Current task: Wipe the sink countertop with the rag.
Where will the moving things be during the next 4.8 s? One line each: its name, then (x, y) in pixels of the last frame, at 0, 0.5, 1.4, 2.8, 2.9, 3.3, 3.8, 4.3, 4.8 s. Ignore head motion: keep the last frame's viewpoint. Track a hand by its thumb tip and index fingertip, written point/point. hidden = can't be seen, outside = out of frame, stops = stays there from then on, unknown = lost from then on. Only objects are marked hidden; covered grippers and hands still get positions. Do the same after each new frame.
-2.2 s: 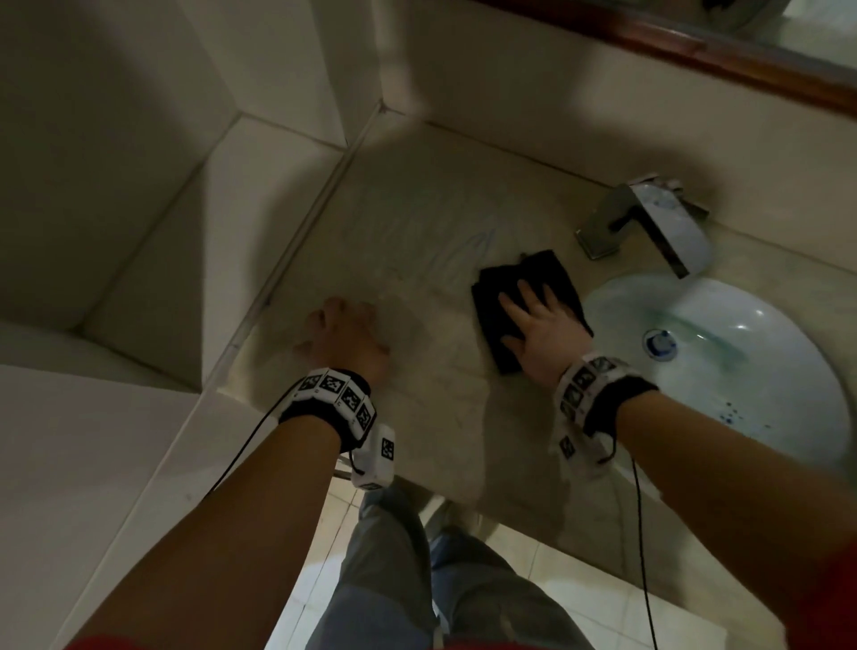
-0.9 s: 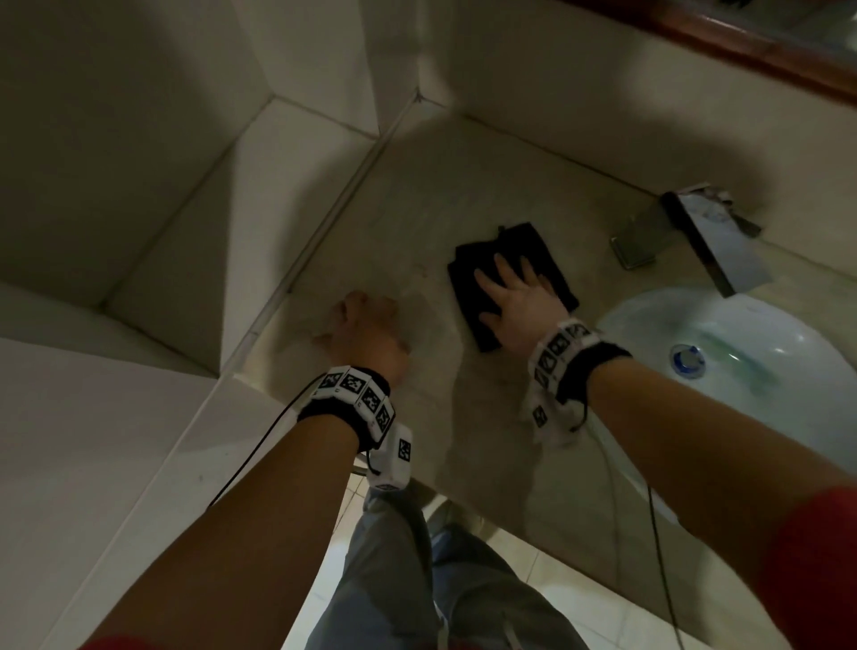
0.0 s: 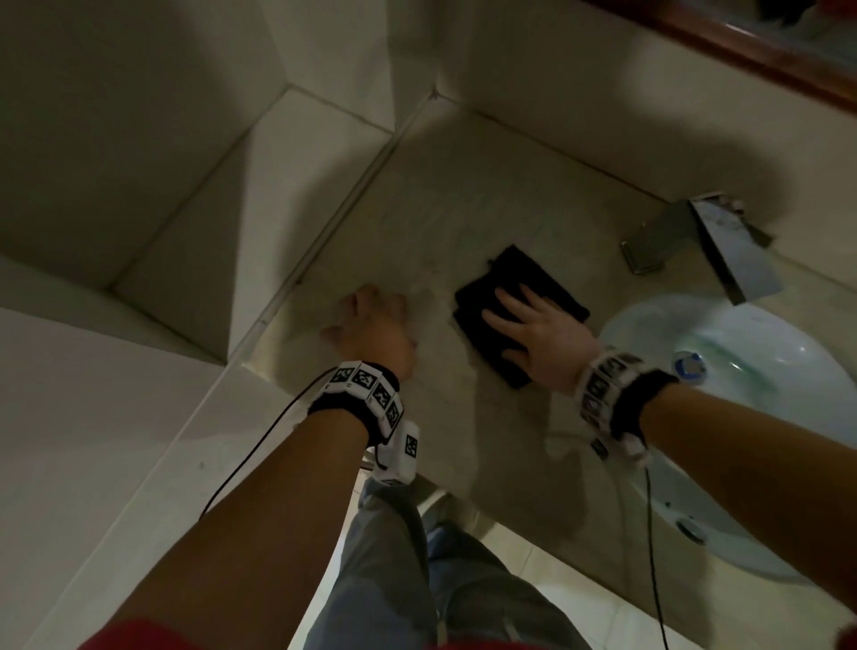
black rag: (518, 314) (513, 287) (508, 318) (530, 251) (529, 246) (540, 314) (547, 239) (524, 268) (516, 202)
left hand: (411, 341)/(402, 305) (412, 341)/(402, 305) (397, 305)/(393, 278) (401, 311)/(397, 278) (400, 310)/(395, 278) (401, 310)/(391, 272) (398, 296)/(392, 264) stops
right hand: (502, 349)/(484, 308) (491, 319)/(480, 277) (495, 322)/(502, 312) (525, 250)/(527, 246) (527, 245)/(529, 241) (534, 318)/(535, 313) (546, 237)/(546, 233) (517, 275)/(516, 271) (516, 197)/(515, 194)

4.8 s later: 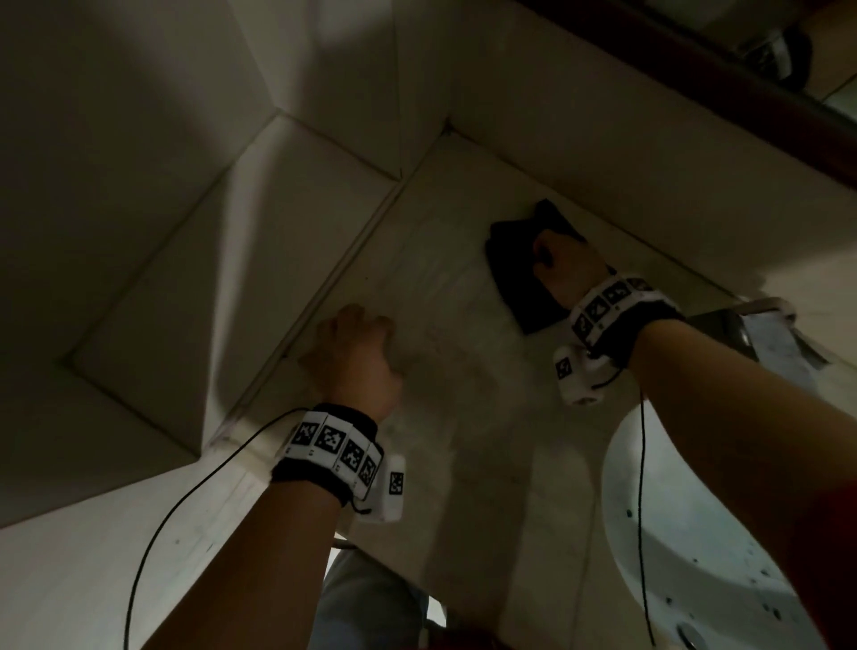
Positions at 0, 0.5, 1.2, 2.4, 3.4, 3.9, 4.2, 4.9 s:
black rag: (536, 265) (463, 338) (482, 327) (437, 223) (424, 335) (508, 361) (511, 356) (459, 278)
left hand: (399, 373)/(391, 333) (394, 378)/(392, 333) (396, 374)/(392, 334) (372, 354)/(368, 317) (363, 353)/(360, 336) (370, 356)/(366, 325) (374, 356)/(371, 325) (375, 358)/(367, 318)
right hand: (536, 262)/(535, 253) (462, 349)/(455, 335) (479, 339)/(475, 328) (428, 221)/(422, 213) (415, 340)/(409, 339) (501, 360)/(497, 354) (496, 366)/(502, 350) (446, 289)/(451, 271)

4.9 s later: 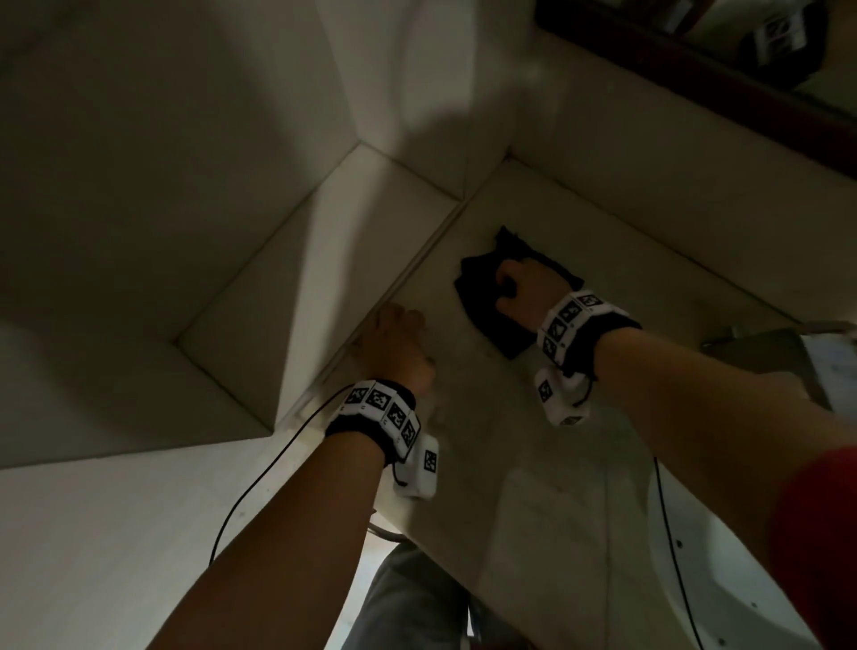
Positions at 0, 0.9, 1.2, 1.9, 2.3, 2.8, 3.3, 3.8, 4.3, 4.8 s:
black rag: (509, 291) (513, 354) (528, 288) (449, 299) (491, 222) (441, 327) (547, 270) (520, 210) (516, 213) (455, 280)
left hand: (427, 358)/(422, 323) (423, 356)/(421, 321) (420, 355)/(421, 325) (383, 346)/(388, 330) (383, 347)/(390, 337) (383, 344)/(386, 338) (415, 335)/(415, 306) (415, 333)/(416, 307) (403, 341)/(411, 320) (351, 363)/(361, 341)
right hand: (496, 300)/(502, 284) (498, 364)/(501, 348) (516, 295)/(520, 282) (439, 306)/(441, 293) (485, 226)/(493, 206) (431, 339)/(430, 328) (535, 274)/(539, 262) (504, 218)/(509, 191) (471, 242)/(473, 211) (415, 317)/(410, 280)

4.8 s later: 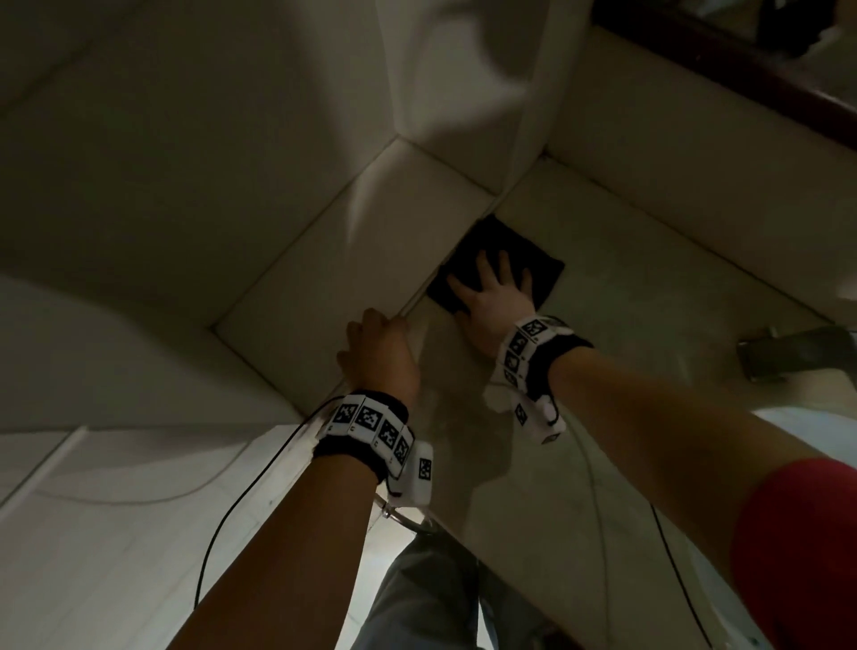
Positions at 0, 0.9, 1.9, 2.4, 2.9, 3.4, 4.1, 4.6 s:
black rag: (495, 273) (412, 393) (781, 584) (569, 526) (768, 633) (554, 543) (547, 546) (438, 463)
left hand: (393, 353)/(401, 332) (362, 445)/(365, 434) (504, 526)/(519, 501) (454, 507)/(471, 485) (475, 517)/(492, 501) (479, 524)/(493, 509) (553, 588)/(576, 549) (456, 515)/(470, 464)
right hand: (454, 309)/(449, 273) (388, 447)/(361, 424) (802, 608)/(780, 560) (584, 578)/(546, 538) (761, 610)/(757, 634) (578, 593)/(580, 533) (616, 613)/(625, 558) (586, 591)/(618, 541)

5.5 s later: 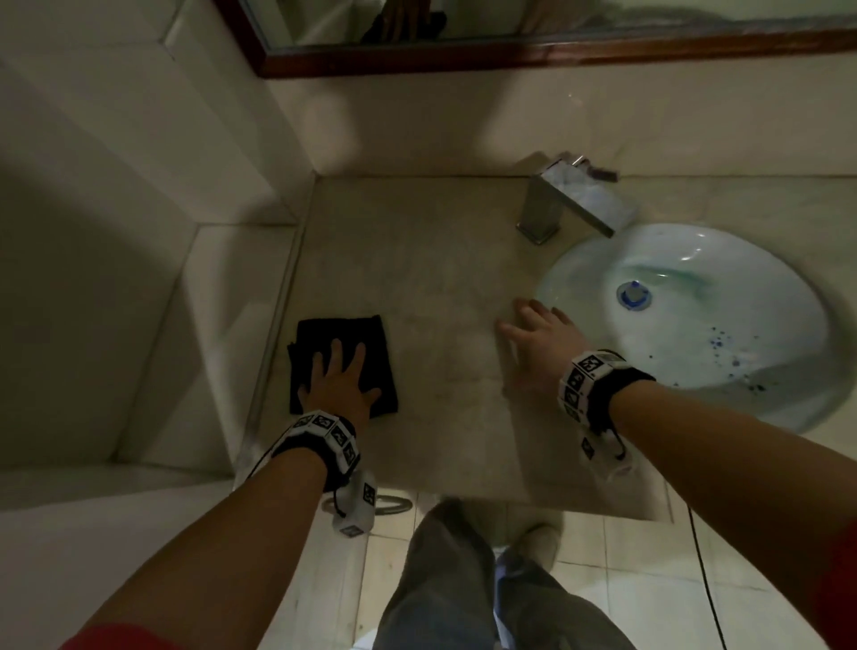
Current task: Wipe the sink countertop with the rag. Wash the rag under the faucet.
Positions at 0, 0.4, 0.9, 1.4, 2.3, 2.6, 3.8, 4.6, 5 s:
black rag: (341, 365) (358, 277) (398, 218) (480, 301) (580, 343) (631, 291) (602, 303) (604, 293) (618, 282)
left hand: (378, 388)/(360, 344) (393, 305)/(377, 263) (430, 247)/(422, 209) (507, 339)/(510, 292) (566, 334)/(564, 338) (620, 277)/(613, 283) (585, 296)/(587, 304) (592, 280)/(591, 293) (612, 268)/(611, 276)
right hand: (502, 385)/(496, 319) (504, 309)/(511, 261) (506, 300)/(511, 248) (538, 320)/(531, 283) (600, 342)/(578, 312) (643, 274)/(638, 271) (606, 167)/(590, 183) (613, 167)/(598, 187) (615, 263)/(616, 262)

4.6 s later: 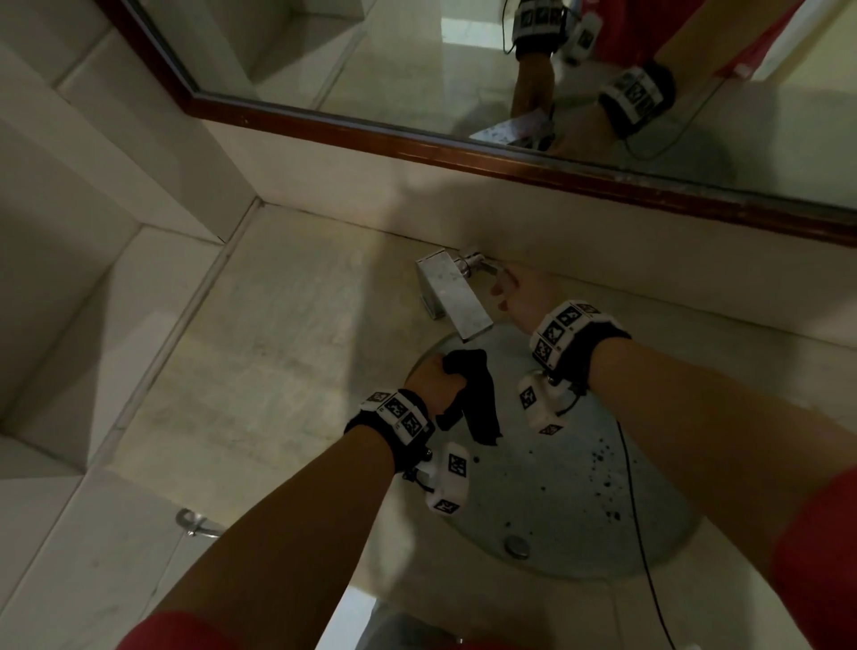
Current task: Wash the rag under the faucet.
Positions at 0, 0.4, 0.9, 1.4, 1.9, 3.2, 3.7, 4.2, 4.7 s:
black rag: (471, 393) (485, 386) (474, 369) (481, 361) (477, 359) (471, 354) (477, 360) (476, 361) (483, 361)
left hand: (463, 376)/(460, 389) (482, 371)/(481, 377) (462, 341)/(457, 349) (486, 371)/(475, 339) (490, 353)/(480, 345) (469, 384)/(459, 340) (475, 376)/(470, 354) (451, 356)/(458, 347) (455, 353)/(466, 327)
right hand: (502, 273)/(490, 287) (484, 367)/(491, 364) (485, 341)/(482, 353) (492, 347)/(479, 340) (480, 335)/(474, 323) (483, 328)/(479, 325) (473, 344)/(477, 346) (481, 351)/(479, 370) (472, 338)/(473, 341)

